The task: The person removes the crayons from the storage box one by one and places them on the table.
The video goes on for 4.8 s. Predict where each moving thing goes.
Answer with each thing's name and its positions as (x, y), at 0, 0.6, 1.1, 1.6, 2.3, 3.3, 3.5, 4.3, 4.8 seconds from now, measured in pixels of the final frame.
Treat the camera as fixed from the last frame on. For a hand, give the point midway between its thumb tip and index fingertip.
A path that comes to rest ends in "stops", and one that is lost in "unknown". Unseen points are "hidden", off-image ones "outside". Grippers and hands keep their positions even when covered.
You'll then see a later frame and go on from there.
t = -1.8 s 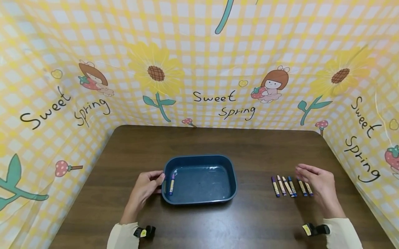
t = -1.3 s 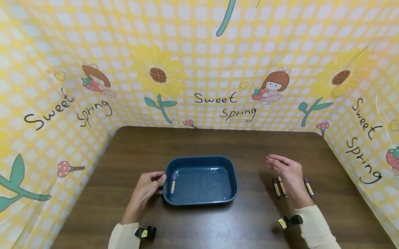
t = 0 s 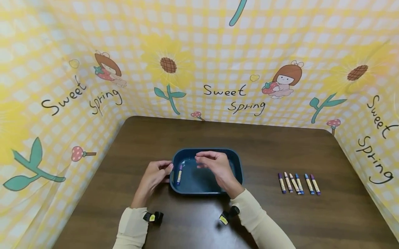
light purple crayon: (180, 175) (180, 175) (180, 176) (179, 175) hidden (198, 165) (202, 163) (225, 155) (248, 154)
right hand: (190, 156) (175, 166) (174, 166) (171, 174) (173, 175) (191, 160) (194, 158) (218, 150) (240, 149)

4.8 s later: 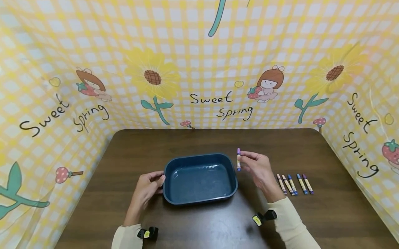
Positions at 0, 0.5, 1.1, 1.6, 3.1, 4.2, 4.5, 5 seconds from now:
light purple crayon: (239, 159) (259, 164) (275, 167) (289, 173) (317, 181) (312, 182) stops
right hand: (230, 155) (251, 159) (267, 162) (280, 168) (307, 176) (303, 179) stops

